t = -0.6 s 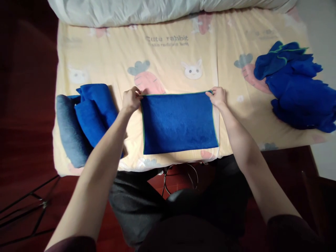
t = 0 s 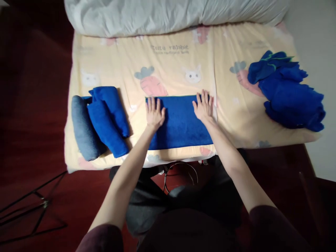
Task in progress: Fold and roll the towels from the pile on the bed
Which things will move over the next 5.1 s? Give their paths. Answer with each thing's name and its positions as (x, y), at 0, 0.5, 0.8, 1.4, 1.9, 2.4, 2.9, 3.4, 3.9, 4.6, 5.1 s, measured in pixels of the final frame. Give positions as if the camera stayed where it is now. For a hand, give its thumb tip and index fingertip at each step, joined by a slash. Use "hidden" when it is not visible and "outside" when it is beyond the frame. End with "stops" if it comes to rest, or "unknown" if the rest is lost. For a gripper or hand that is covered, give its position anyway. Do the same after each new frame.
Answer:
blue towel with green trim: (180, 122) (180, 122) (180, 122) (180, 122) (181, 122) (180, 131) (180, 129) (179, 127) stops
left hand: (165, 110)/(159, 101) (154, 152)/(151, 139) (148, 165)/(147, 157) (153, 152)/(149, 147) (154, 143)/(151, 148) (150, 151)/(146, 151) (151, 153)/(149, 148) (150, 145)/(148, 145) (147, 145)/(145, 151) (146, 145)/(148, 147) (147, 143)/(147, 145)
right hand: (193, 104)/(196, 95) (214, 143)/(215, 132) (223, 150)/(221, 142) (212, 148)/(212, 139) (211, 143)/(212, 144) (211, 150)/(212, 147) (211, 149)/(211, 147) (210, 141)/(212, 140) (210, 137)/(212, 141) (213, 136)/(211, 135) (212, 135)/(210, 134)

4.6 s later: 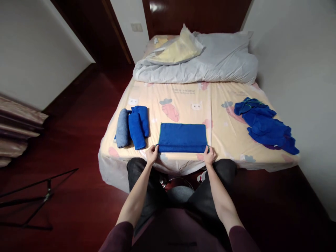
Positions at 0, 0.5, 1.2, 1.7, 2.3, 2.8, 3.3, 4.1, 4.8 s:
left hand: (158, 146)/(158, 149) (158, 145)/(157, 147) (159, 145)/(157, 145) (162, 152)/(164, 147) (159, 149)/(162, 146) (159, 147)/(160, 146) (158, 145)/(159, 144) (155, 144)/(154, 145) (155, 144)/(154, 144)
right hand: (207, 146)/(207, 147) (207, 146)/(206, 147) (206, 145)/(207, 147) (201, 152)/(198, 148) (206, 153)/(202, 146) (206, 153)/(202, 145) (207, 150)/(203, 144) (206, 144)/(207, 150) (205, 144)/(206, 148)

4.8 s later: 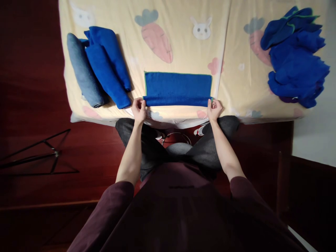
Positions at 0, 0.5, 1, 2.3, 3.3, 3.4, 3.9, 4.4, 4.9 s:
left hand: (144, 99)/(143, 100) (145, 99)/(142, 99) (147, 100)/(143, 99) (155, 106)/(149, 98) (148, 101)/(148, 98) (148, 101)/(148, 98) (148, 101)/(148, 98) (147, 101)/(148, 98) (144, 99)/(145, 100)
right hand: (209, 98)/(210, 103) (209, 98)/(209, 105) (209, 100)/(209, 104) (208, 101)/(205, 97) (209, 107)/(207, 98) (210, 106)/(208, 97) (210, 106)/(207, 97) (211, 105)/(208, 97) (210, 99)/(210, 102)

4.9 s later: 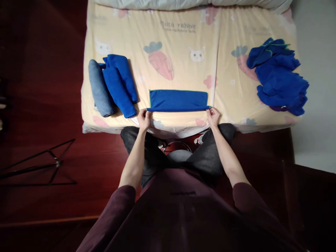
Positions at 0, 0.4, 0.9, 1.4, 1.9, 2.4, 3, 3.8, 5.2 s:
blue towel with green trim: (178, 102) (178, 103) (178, 104) (178, 104) (177, 104) (177, 105) (177, 104) (178, 109) (178, 114)
left hand: (148, 109)/(149, 110) (147, 109)/(148, 112) (148, 109)/(149, 112) (147, 108)/(148, 112) (148, 109)/(148, 111) (148, 110)/(149, 110) (157, 114)/(152, 106) (148, 114)/(149, 114) (168, 120)/(167, 109)
right hand: (207, 109)/(207, 111) (208, 107)/(208, 107) (207, 106)/(208, 107) (208, 106)/(208, 108) (206, 106)/(208, 109) (206, 109)/(206, 106) (200, 112)/(203, 104) (207, 115)/(205, 113) (190, 118)/(190, 109)

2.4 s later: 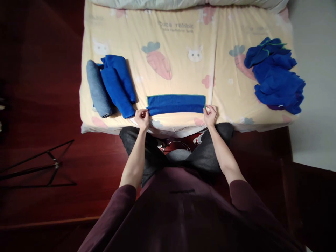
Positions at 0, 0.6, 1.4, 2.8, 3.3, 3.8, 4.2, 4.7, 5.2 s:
blue towel with green trim: (176, 104) (176, 103) (177, 108) (177, 114) (176, 112) (175, 111) (173, 108) (159, 79) (131, 68)
left hand: (147, 110)/(147, 110) (156, 114)/(151, 106) (147, 114)/(148, 114) (167, 119)/(166, 109) (175, 125)/(171, 120) (173, 103)/(172, 102) (171, 97)/(175, 103) (163, 66)/(158, 62) (128, 61)/(126, 58)
right hand: (204, 108)/(205, 105) (199, 111)/(201, 104) (206, 115)/(204, 113) (189, 117)/(188, 109) (192, 116)/(191, 108) (191, 116)/(190, 110) (183, 118)/(180, 108) (150, 98)/(152, 93) (110, 84)/(120, 78)

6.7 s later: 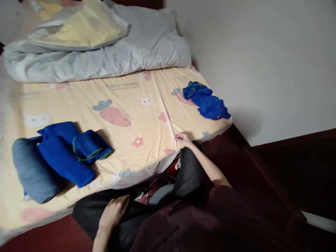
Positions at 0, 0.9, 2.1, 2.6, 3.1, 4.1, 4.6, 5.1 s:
plain blue towel: (210, 104) (211, 103) (167, 172) (130, 194) (133, 191) (171, 142) (175, 156) (163, 112)
left hand: (128, 199)/(130, 197) (154, 200)/(159, 200) (150, 181)/(152, 179) outside outside (57, 181)/(52, 180) (67, 179)/(60, 177) (83, 111)/(75, 110)
right hand: (173, 137)/(175, 137) (207, 111)/(205, 108) (177, 160)/(172, 163) (191, 155)/(186, 157) (204, 161)/(205, 151) (236, 120)/(241, 120) (237, 123)/(241, 123) (225, 96)/(223, 93)

